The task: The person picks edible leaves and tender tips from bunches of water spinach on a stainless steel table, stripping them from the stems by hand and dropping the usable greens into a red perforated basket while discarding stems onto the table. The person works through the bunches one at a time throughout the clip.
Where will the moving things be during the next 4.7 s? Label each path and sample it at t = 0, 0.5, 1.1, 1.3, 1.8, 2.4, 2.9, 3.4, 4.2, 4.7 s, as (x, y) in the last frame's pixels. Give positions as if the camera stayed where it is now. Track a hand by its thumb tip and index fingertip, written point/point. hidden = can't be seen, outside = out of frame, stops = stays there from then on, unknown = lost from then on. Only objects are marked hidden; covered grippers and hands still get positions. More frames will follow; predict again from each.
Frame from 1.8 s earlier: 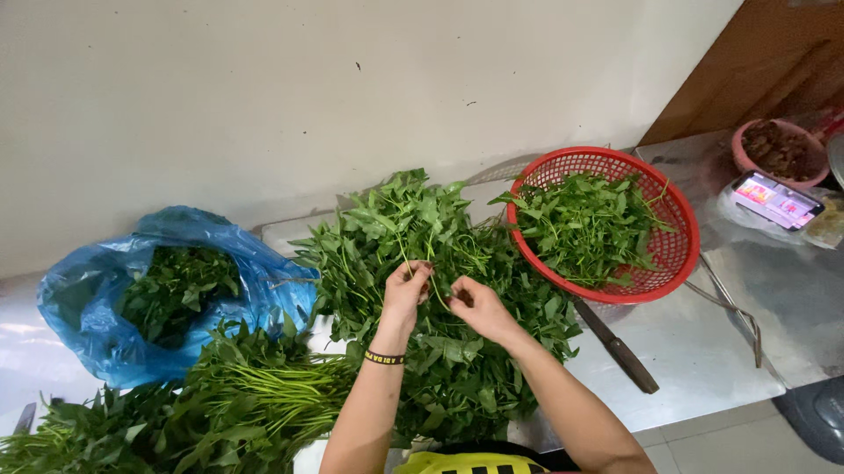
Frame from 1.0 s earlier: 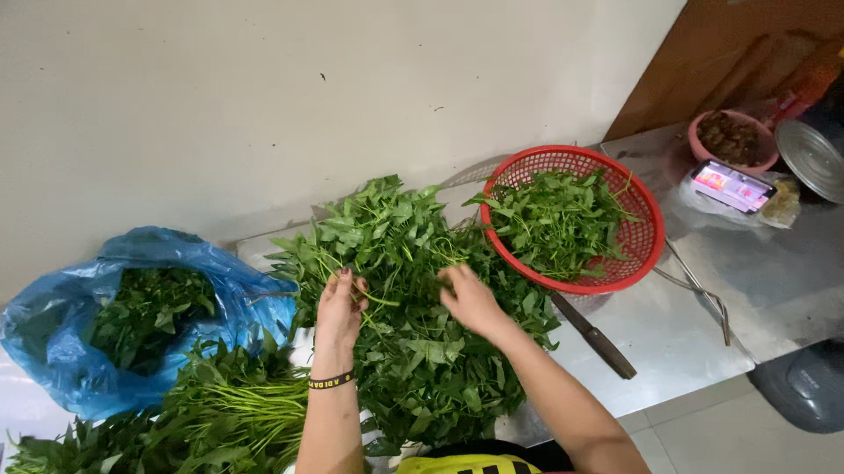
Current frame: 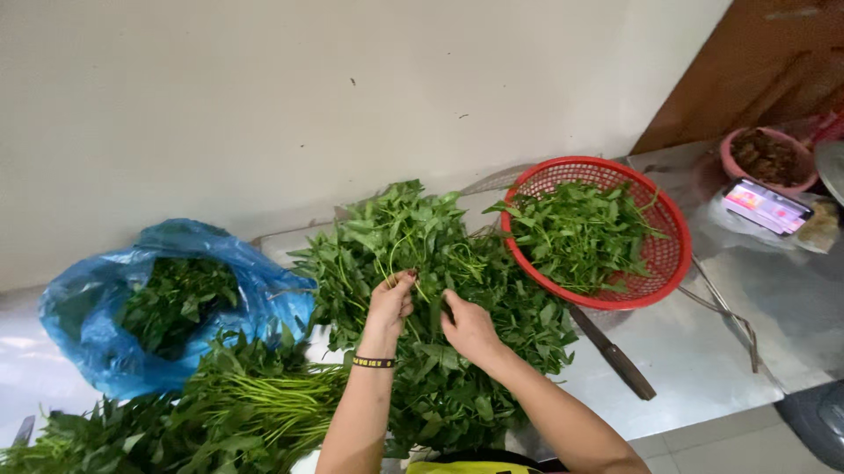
small bunch of water spinach stems: (396, 270) (390, 281) (381, 282) (386, 284) (335, 281) (374, 273) (365, 265) (401, 265) (384, 257) (397, 260)
left hand: (412, 266)/(412, 267) (408, 277)/(409, 283) (390, 277)/(394, 280) (396, 285)/(401, 284) (341, 279)/(349, 272) (382, 268)/(390, 262) (385, 265)/(378, 265) (420, 266)/(419, 264) (397, 255)/(398, 254) (406, 264)/(411, 265)
right hand: (442, 313)/(445, 305) (429, 303)/(429, 304) (437, 329)/(435, 329) (420, 319)/(427, 325) (424, 337)/(421, 324) (424, 301)/(426, 312) (441, 313)/(443, 324) (424, 315)/(428, 302) (434, 318)/(434, 299) (430, 291)/(429, 295)

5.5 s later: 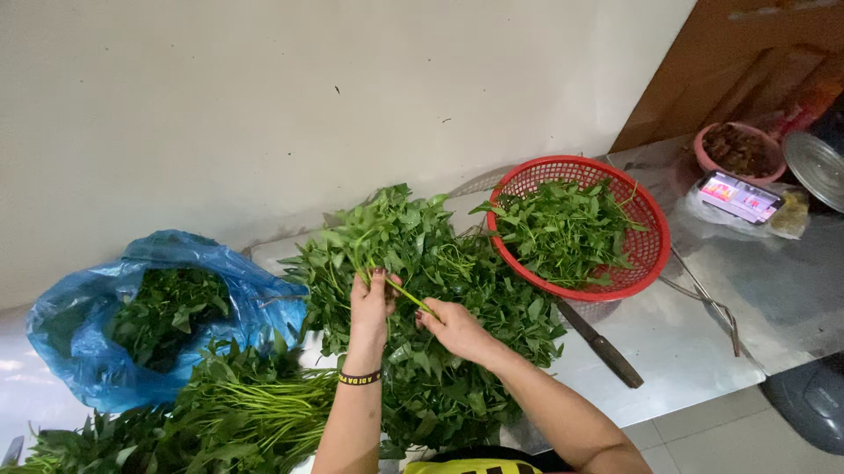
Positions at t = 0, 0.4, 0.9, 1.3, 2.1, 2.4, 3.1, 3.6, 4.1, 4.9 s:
small bunch of water spinach stems: (369, 267) (359, 268) (312, 280) (321, 280) (380, 267) (390, 271) (390, 264) (370, 266) (343, 267) (327, 280)
left hand: (379, 267)/(382, 270) (361, 265)/(366, 268) (311, 272)/(316, 272) (338, 271)/(348, 273) (403, 270)/(406, 273) (413, 273)/(412, 274) (405, 261)/(409, 259) (393, 258)/(391, 257) (364, 258)/(362, 259) (349, 273)/(357, 270)
right hand: (421, 316)/(420, 319) (435, 317)/(434, 326) (456, 295)/(453, 290) (399, 261)/(409, 262) (419, 267)/(415, 262) (416, 269)/(415, 266) (426, 275)/(431, 270) (429, 286)/(427, 273) (413, 292)/(414, 296) (397, 279)/(400, 281)

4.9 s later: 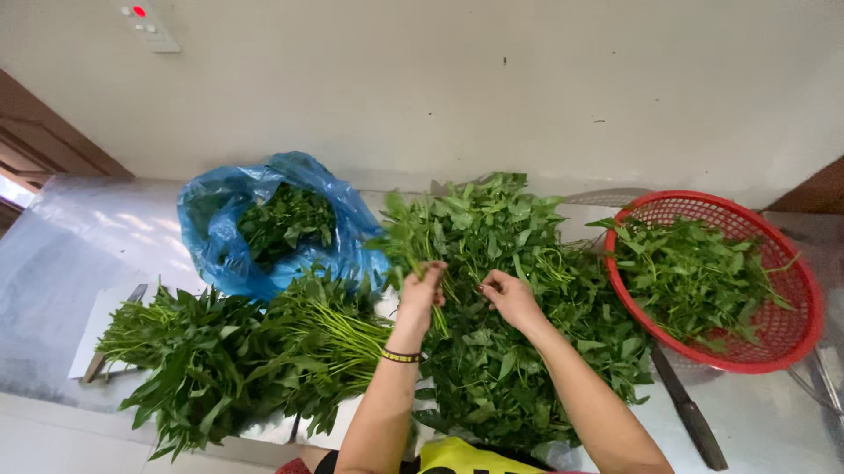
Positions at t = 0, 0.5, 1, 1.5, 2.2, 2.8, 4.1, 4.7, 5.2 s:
small bunch of water spinach stems: (415, 263) (453, 271) (423, 259) (414, 253) (405, 232) (428, 230) (523, 255) (476, 250) (502, 249)
red perforated basket: (713, 280) (713, 280) (713, 280) (727, 265) (741, 261) (744, 273) stops
left hand: (438, 264)/(446, 263) (479, 281)/(480, 274) (447, 258)/(452, 257) (436, 250)/(442, 248) (424, 233)/(429, 230) (443, 230)/(452, 226) (548, 278)/(546, 276) (494, 250)/(506, 260) (525, 253)/(535, 254)
right hand: (481, 286)/(482, 288) (531, 284)/(532, 280) (536, 319)/(528, 290) (686, 264)/(691, 239) (628, 239)/(630, 232) (647, 225)/(636, 213) (591, 253)/(585, 246) (572, 244)/(576, 240) (582, 285)/(582, 290)

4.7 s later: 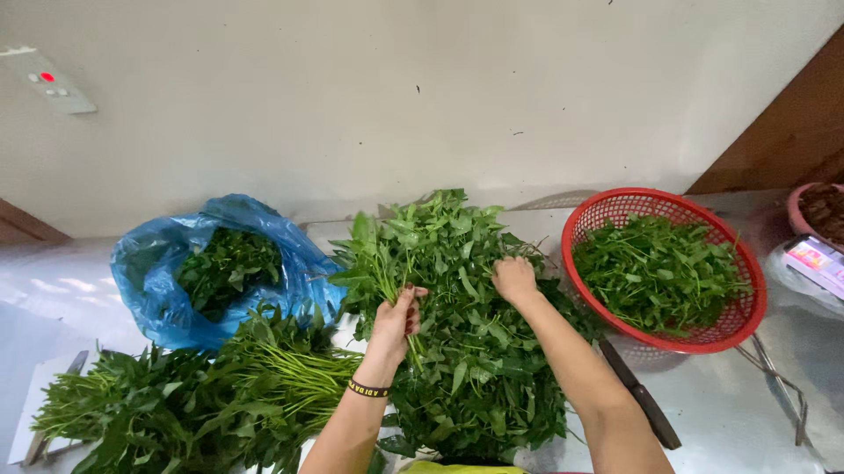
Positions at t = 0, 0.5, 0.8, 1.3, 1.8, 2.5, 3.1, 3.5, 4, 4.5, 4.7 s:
small bunch of water spinach stems: (392, 290) (420, 284) (417, 283) (408, 288) (382, 283) (385, 279) (393, 292) (360, 286) (366, 285) (357, 288) (351, 290)
left hand: (409, 288)/(423, 295) (443, 285)/(452, 285) (442, 282)/(438, 284) (434, 283)/(434, 284) (404, 269)/(408, 270) (404, 271)/(413, 271) (409, 284)/(416, 284) (374, 276)/(383, 278) (376, 276)/(390, 275) (369, 280)/(378, 275) (360, 277)/(369, 273)
right hand: (489, 268)/(494, 264) (498, 310)/(499, 314) (470, 321)/(467, 321) (454, 295)/(458, 288) (461, 368)/(465, 354) (445, 340)/(448, 341) (431, 316)/(431, 316) (467, 277)/(466, 273) (484, 255)/(484, 250) (474, 262)/(486, 253) (438, 280)/(448, 277)

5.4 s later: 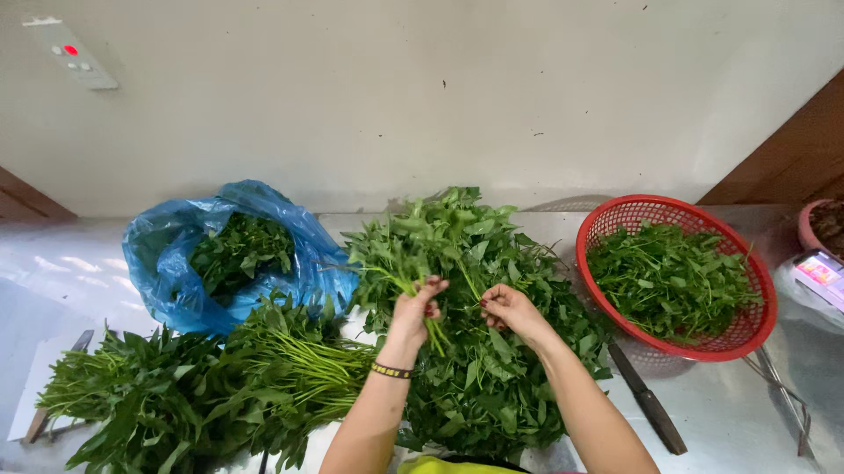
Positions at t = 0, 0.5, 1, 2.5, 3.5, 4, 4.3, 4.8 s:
small bunch of water spinach stems: (407, 284) (431, 279) (404, 285) (438, 266) (437, 276) (427, 280) (429, 280) (412, 268)
left hand: (434, 281)/(437, 278) (458, 279)/(458, 275) (429, 282)/(431, 279) (452, 279)/(447, 274) (455, 273)/(458, 272) (445, 274)/(446, 274) (450, 278)/(452, 274) (435, 265)/(435, 262)
right hand: (479, 299)/(480, 299) (466, 290)/(465, 285) (467, 312)/(460, 315) (566, 295)/(566, 274) (474, 293)/(482, 285) (463, 294)/(458, 296) (465, 288)/(466, 281) (495, 318)/(482, 311)

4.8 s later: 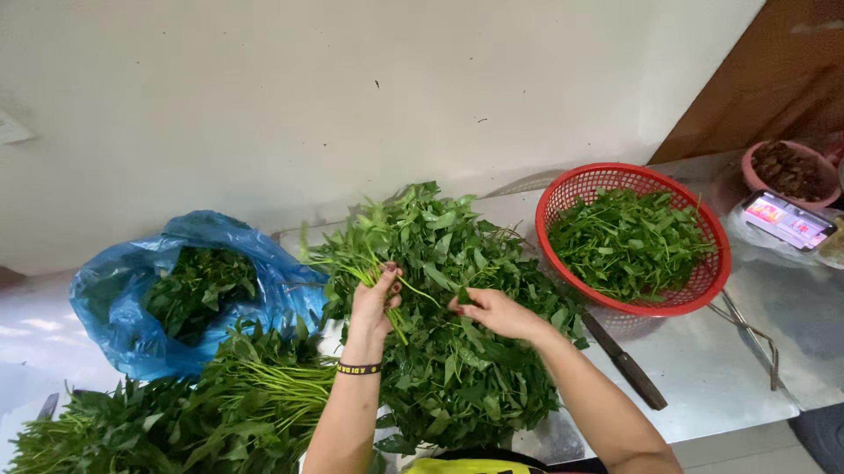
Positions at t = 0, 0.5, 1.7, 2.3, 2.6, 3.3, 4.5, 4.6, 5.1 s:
small bunch of water spinach stems: (372, 274) (369, 280) (409, 303) (403, 295) (399, 293) (420, 299) (409, 298) (408, 299) (369, 290)
left hand: (394, 267)/(394, 264) (389, 272)/(393, 273) (437, 310)/(427, 304) (427, 299)/(419, 291) (424, 291)/(422, 285) (438, 304)/(446, 309) (416, 281)/(420, 272) (415, 285)/(419, 277) (366, 273)/(369, 260)
right hand: (462, 308)/(450, 304) (470, 286)/(466, 292) (448, 321)/(449, 325) (441, 310)/(447, 312) (446, 325)/(449, 324) (447, 299)/(451, 301) (464, 274)/(447, 276) (466, 269)/(449, 272) (417, 322)/(425, 301)

